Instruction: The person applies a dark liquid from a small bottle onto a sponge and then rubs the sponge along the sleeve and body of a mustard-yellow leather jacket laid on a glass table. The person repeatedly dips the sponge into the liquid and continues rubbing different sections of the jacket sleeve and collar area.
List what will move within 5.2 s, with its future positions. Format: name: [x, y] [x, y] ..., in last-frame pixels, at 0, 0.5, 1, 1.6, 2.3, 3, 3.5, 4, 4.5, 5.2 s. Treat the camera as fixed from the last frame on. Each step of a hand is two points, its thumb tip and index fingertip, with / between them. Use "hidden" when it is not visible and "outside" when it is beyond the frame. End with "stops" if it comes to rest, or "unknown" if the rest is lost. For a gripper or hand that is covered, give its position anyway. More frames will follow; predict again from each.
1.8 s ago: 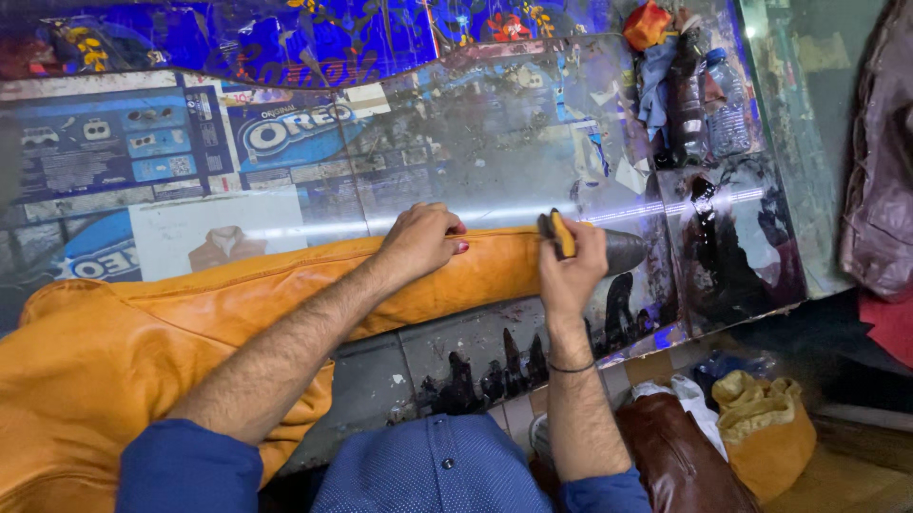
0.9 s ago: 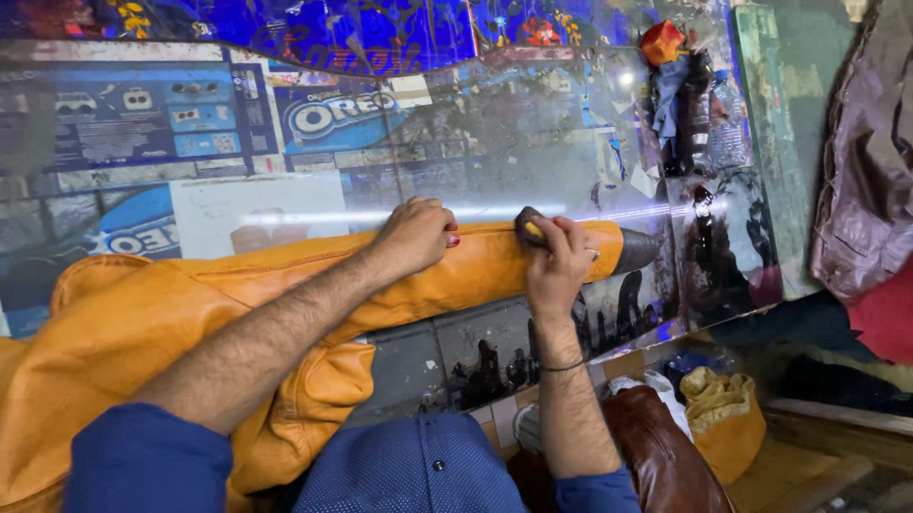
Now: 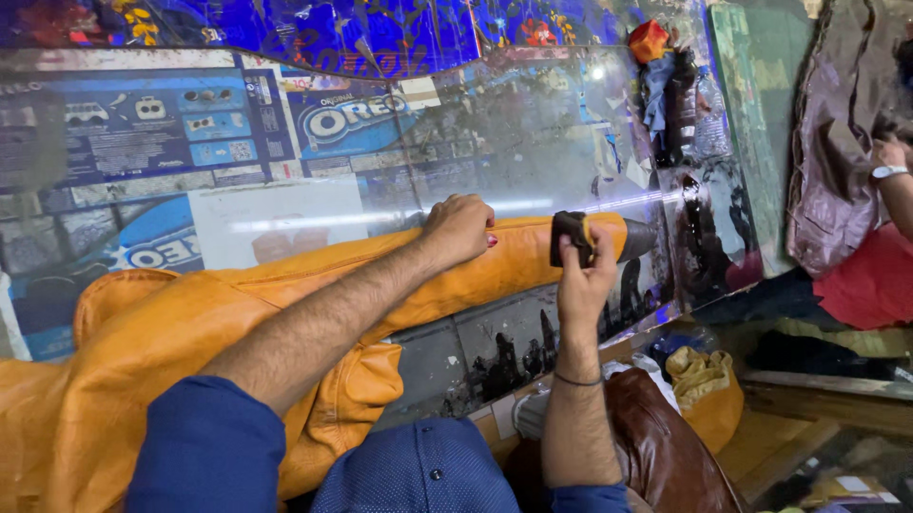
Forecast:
mustard-yellow leather jacket: [235, 306] [243, 302] [302, 362] [308, 345] [321, 353] [310, 362] [310, 362] [318, 358] [302, 359] [298, 361]
dark-stained yellow sponge: [571, 238] [547, 238] [543, 255] [465, 253] [458, 249] [424, 260] [453, 256] [430, 258] [479, 237] [409, 245]
left hand: [496, 244]/[488, 230] [494, 236]/[494, 231] [441, 258]/[430, 239] [434, 247]/[437, 241] [411, 257]/[404, 249] [359, 266]/[358, 257] [377, 266]/[364, 249] [385, 254]/[382, 247] [347, 290]/[331, 255] [343, 279]/[334, 269]
right hand: [566, 240]/[582, 227] [534, 238]/[546, 230] [537, 252]/[550, 242] [465, 253]/[476, 240] [443, 255]/[454, 241] [418, 261]/[427, 245] [446, 253]/[456, 242] [431, 254]/[439, 239] [471, 238]/[482, 225] [398, 259]/[399, 233]

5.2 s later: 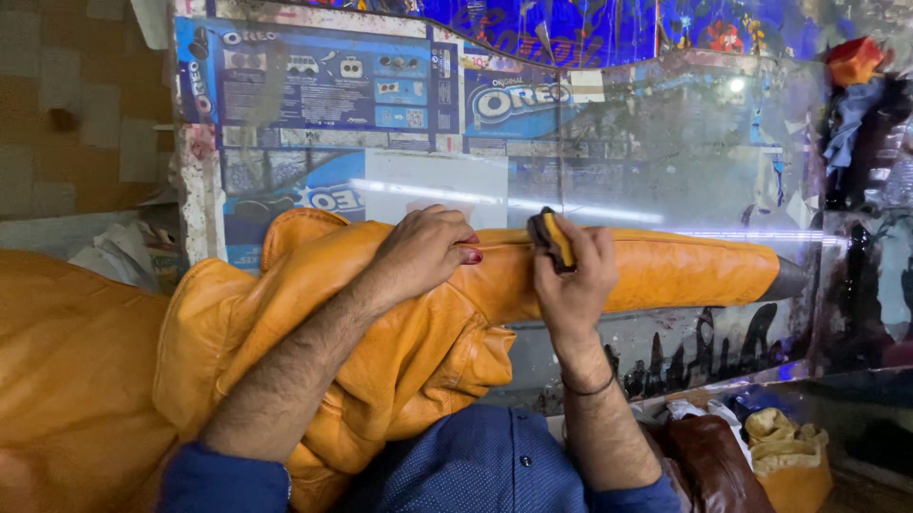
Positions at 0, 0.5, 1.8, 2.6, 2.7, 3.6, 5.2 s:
mustard-yellow leather jacket: [421, 325] [416, 327] [390, 331] [378, 319] [376, 321] [358, 293] hidden
dark-stained yellow sponge: [552, 239] [549, 262] [506, 232] [451, 211] [420, 240] [592, 321] [729, 303]
left hand: [478, 258]/[468, 246] [450, 268]/[438, 247] [427, 265]/[421, 250] [402, 256]/[414, 194] [399, 253]/[410, 190] [462, 326]/[453, 273] unknown
right hand: [536, 251]/[546, 225] [546, 264]/[560, 243] [497, 252]/[497, 220] [453, 234]/[438, 199] [438, 242]/[425, 209] [587, 327]/[605, 318] [717, 300]/[741, 298]

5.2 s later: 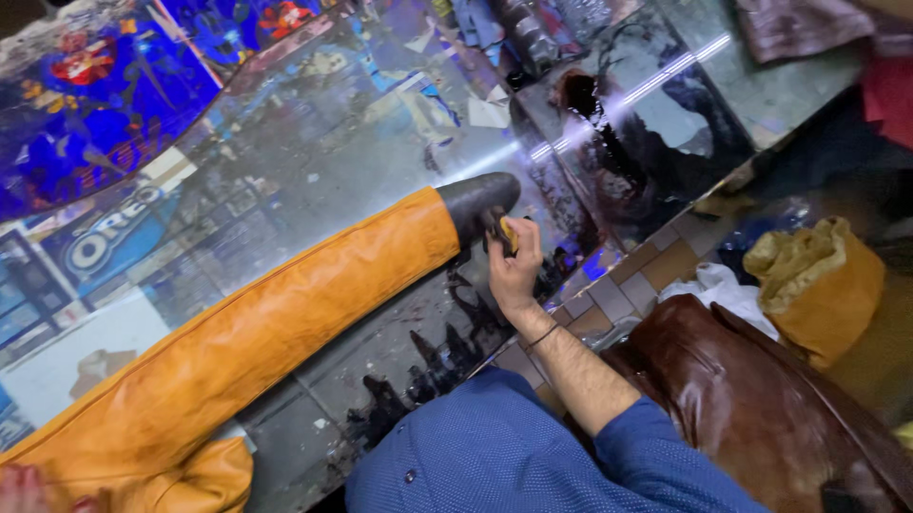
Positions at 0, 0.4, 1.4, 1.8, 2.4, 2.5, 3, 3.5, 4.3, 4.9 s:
mustard-yellow leather jacket: hidden [115, 439] outside outside [141, 474] [166, 452] [245, 389] [255, 386] [255, 401] [255, 400]
dark-stained yellow sponge: [501, 232] [468, 166] [454, 110] [473, 110] [565, 250] [550, 248] [665, 194] [619, 128] [602, 109] [619, 116]
long black sleeve board with rounded tip: [478, 200] [456, 209] [382, 219] [387, 95] [477, 173] stops
right hand: [492, 235]/[504, 222] [464, 168]/[475, 154] [466, 94]/[455, 82] [498, 99]/[468, 91] [562, 245]/[578, 228] [553, 248]/[574, 225] [660, 180]/[672, 174] [619, 107]/[622, 109] [592, 93]/[592, 83] [613, 110]/[617, 101]

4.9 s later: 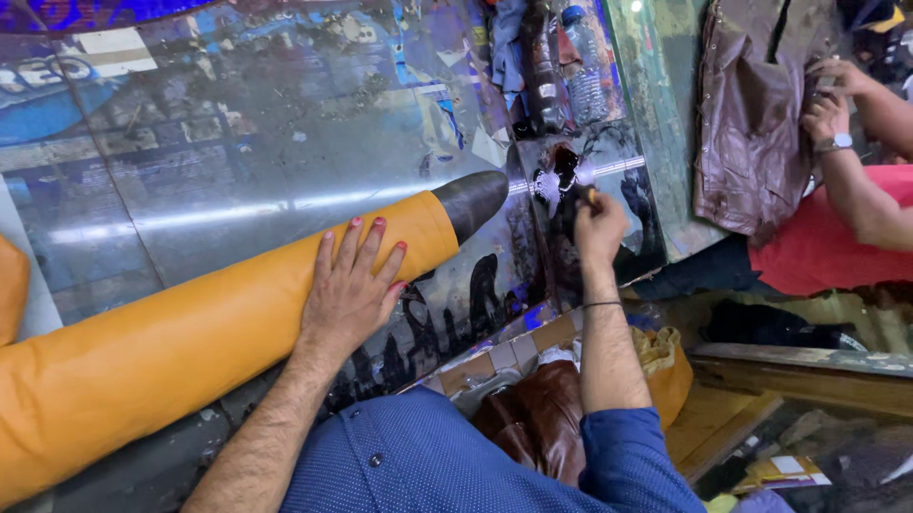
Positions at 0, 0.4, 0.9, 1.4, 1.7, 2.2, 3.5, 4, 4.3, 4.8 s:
mustard-yellow leather jacket: [121, 370] [148, 351] [145, 359] [155, 348] [153, 352] [70, 388] outside outside outside outside
dark-stained yellow sponge: [583, 201] [606, 238] [611, 212] [626, 255] [594, 294] [571, 290] [543, 283] [453, 235] [468, 236] [477, 236]
long black sleeve board with rounded tip: [471, 201] [471, 201] [471, 201] [471, 201] [471, 201] [471, 201] [461, 193] [446, 190] [449, 191] [458, 198]
left hand: [402, 292]/[398, 245] [400, 291]/[399, 245] [398, 290]/[398, 243] [399, 289]/[399, 242] [397, 289]/[398, 242] [396, 288]/[395, 241] [351, 289]/[349, 194] [333, 275]/[338, 181] [336, 280]/[339, 180] [349, 299]/[357, 197]
right hand: [581, 194]/[585, 188] [601, 223]/[600, 213] [610, 206]/[617, 196] [617, 266]/[624, 248] [597, 293]/[580, 280] [585, 294]/[579, 280] [526, 284]/[540, 280] [442, 253]/[455, 243] [451, 246]/[465, 236] [459, 243]/[471, 231]

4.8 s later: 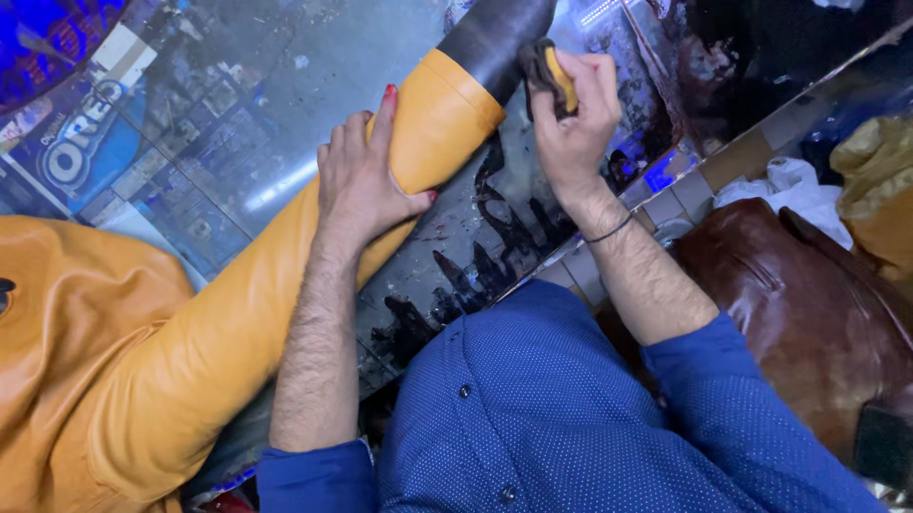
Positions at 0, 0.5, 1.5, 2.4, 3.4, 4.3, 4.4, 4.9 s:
mustard-yellow leather jacket: [171, 370] [186, 374] [230, 394] [246, 371] [253, 381] [268, 388] [267, 388] [238, 387]
dark-stained yellow sponge: [548, 77] [551, 76] [566, 42] [548, 37] [637, 150] [549, 122] [513, 147] [549, 136]
long black sleeve board with rounded tip: [496, 34] [515, 40] [542, 94] [531, 84] [575, 87] [582, 101] [569, 114] [562, 105]
left hand: [428, 204]/[389, 89] [456, 207]/[420, 119] [493, 216]/[500, 178] [410, 272]/[378, 202] [399, 329]/[366, 261] [418, 339]/[394, 282] [418, 340]/[394, 284] [393, 341]/[364, 259]
right hand: [528, 96]/[536, 73] [532, 93]/[538, 66] [549, 62]/[546, 36] [538, 60]/[542, 27] [631, 167]/[651, 135] [538, 148]/[541, 118] [521, 170]/[525, 140] [534, 155]/[539, 129]

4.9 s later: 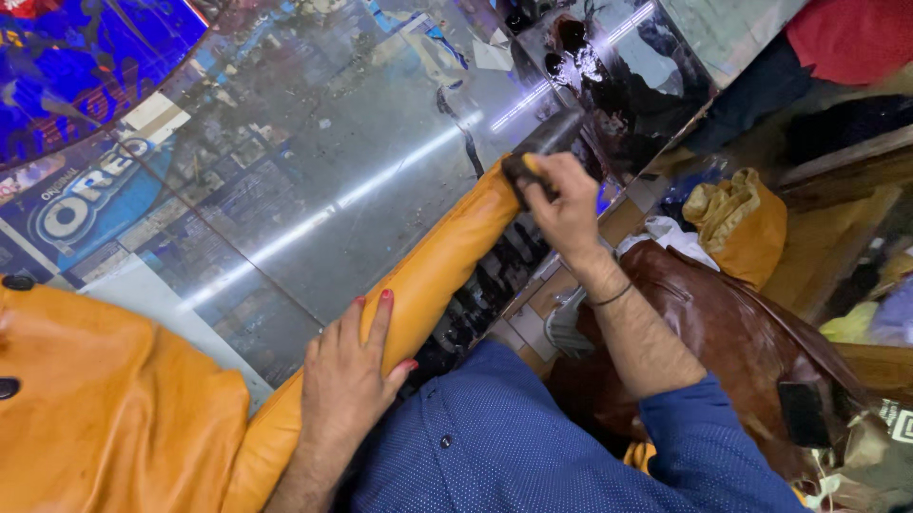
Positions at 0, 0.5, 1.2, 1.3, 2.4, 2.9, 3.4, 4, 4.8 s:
mustard-yellow leather jacket: [257, 442] [215, 409] [211, 408] [210, 405] [146, 358] [120, 436] [127, 467] [118, 422] [134, 414]
dark-stained yellow sponge: [526, 174] [513, 155] [444, 219] [477, 187] [475, 177] [446, 171] [369, 268] [395, 265] [474, 199]
long black sleeve board with rounded tip: [551, 137] [515, 111] [500, 117] [499, 117] [453, 112] [445, 104] [462, 90] [476, 99] [476, 101]
left hand: [411, 371]/[384, 289] [373, 353]/[339, 258] [346, 347]/[320, 293] [349, 357]/[318, 308] [231, 425]/[200, 328] [194, 419]/[194, 332] [213, 408]/[215, 311] [274, 420]/[240, 320] [280, 420]/[248, 320]
right hand: [516, 189]/[519, 169] [501, 176]/[507, 159] [471, 211]/[468, 193] [479, 209]/[479, 192] [463, 205]/[471, 187] [445, 200]/[450, 179] [398, 261]/[387, 242] [420, 253]/[413, 235] [458, 226]/[457, 209]

